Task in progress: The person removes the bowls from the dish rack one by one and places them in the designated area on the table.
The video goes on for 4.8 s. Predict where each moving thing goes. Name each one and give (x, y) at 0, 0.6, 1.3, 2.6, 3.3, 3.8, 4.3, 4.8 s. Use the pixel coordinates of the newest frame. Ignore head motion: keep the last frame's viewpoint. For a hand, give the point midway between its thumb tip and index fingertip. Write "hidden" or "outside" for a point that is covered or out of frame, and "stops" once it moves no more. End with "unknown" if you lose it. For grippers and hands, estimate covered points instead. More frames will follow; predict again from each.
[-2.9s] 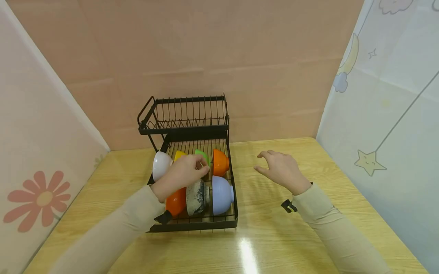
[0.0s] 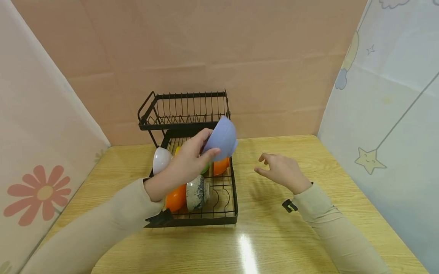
light blue bowl: (222, 139) (231, 162) (231, 163) (230, 162) (236, 162) (238, 163) (238, 164) (242, 159)
left hand: (225, 146) (227, 182) (227, 182) (229, 181) (224, 159) (207, 166) stops
right hand: (262, 168) (263, 169) (252, 152) (242, 181) (247, 181) (249, 182) (249, 183) (252, 178)

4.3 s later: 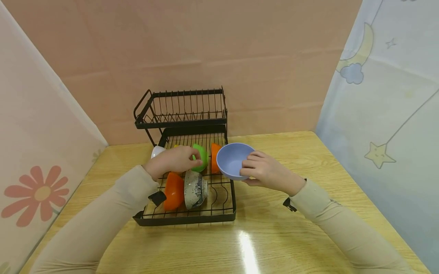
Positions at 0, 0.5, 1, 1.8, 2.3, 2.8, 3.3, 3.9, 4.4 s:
light blue bowl: (236, 161) (240, 157) (254, 138) (259, 148) stops
left hand: (204, 165) (204, 164) (205, 165) (204, 167) (205, 167) (205, 165) (206, 165) (203, 164) (191, 165)
right hand: (247, 180) (249, 175) (259, 153) (259, 155) (259, 158) (256, 158) (256, 170) (259, 180) (257, 180)

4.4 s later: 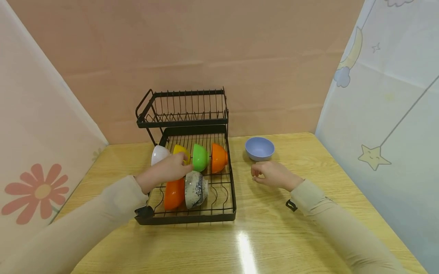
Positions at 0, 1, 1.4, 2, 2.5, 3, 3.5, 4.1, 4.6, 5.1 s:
blue-patterned ceramic bowl: (196, 190) (196, 190) (196, 190) (196, 189) (197, 188) (209, 164) (226, 148) (228, 158) stops
left hand: (192, 164) (193, 177) (192, 178) (191, 178) (196, 178) (208, 159) (220, 166) (222, 176) stops
right hand: (257, 181) (254, 180) (255, 180) (256, 181) (256, 179) (256, 180) (256, 180) (257, 181) (257, 169) (246, 152)

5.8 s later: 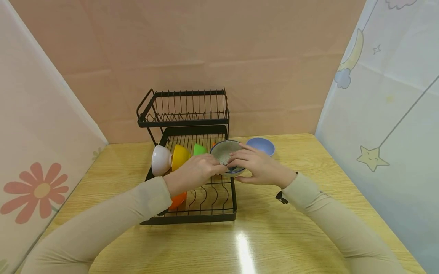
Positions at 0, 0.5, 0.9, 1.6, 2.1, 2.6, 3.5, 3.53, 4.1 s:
blue-patterned ceramic bowl: (229, 158) (229, 159) (231, 160) (233, 160) (235, 160) (234, 160) (237, 161) (238, 160) (261, 136)
left hand: (225, 173) (225, 174) (228, 175) (230, 177) (229, 167) (206, 177) (207, 187) stops
right hand: (235, 176) (239, 179) (239, 180) (242, 181) (242, 181) (243, 180) (246, 180) (247, 179) (265, 154)

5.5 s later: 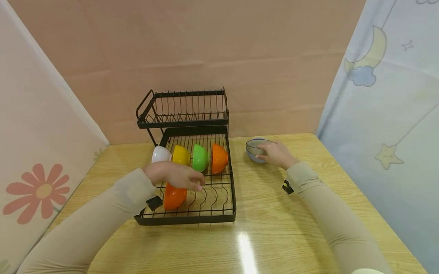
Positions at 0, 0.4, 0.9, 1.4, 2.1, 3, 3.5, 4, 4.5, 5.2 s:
left hand: (206, 191) (205, 191) (209, 190) (208, 191) (207, 192) (207, 192) (208, 193) (208, 193) (208, 177) (174, 167)
right hand: (260, 152) (260, 154) (261, 150) (262, 157) (262, 156) (250, 158) (244, 170) (245, 176) stops

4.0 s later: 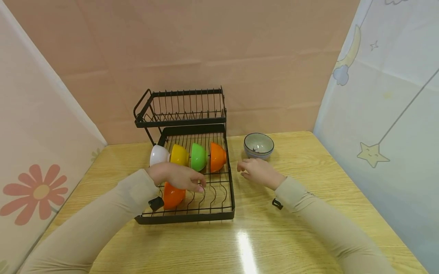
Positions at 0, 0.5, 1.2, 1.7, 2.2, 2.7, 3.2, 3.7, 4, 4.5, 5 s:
orange bowl: (173, 195) (173, 195) (173, 195) (173, 195) (175, 190) (175, 190) (177, 189) (192, 167) (212, 157) (217, 156) (220, 164)
left hand: (207, 192) (207, 176) (172, 166) (174, 176) (176, 177) (177, 177) (176, 174) (194, 160) (207, 163) (217, 178) (220, 184)

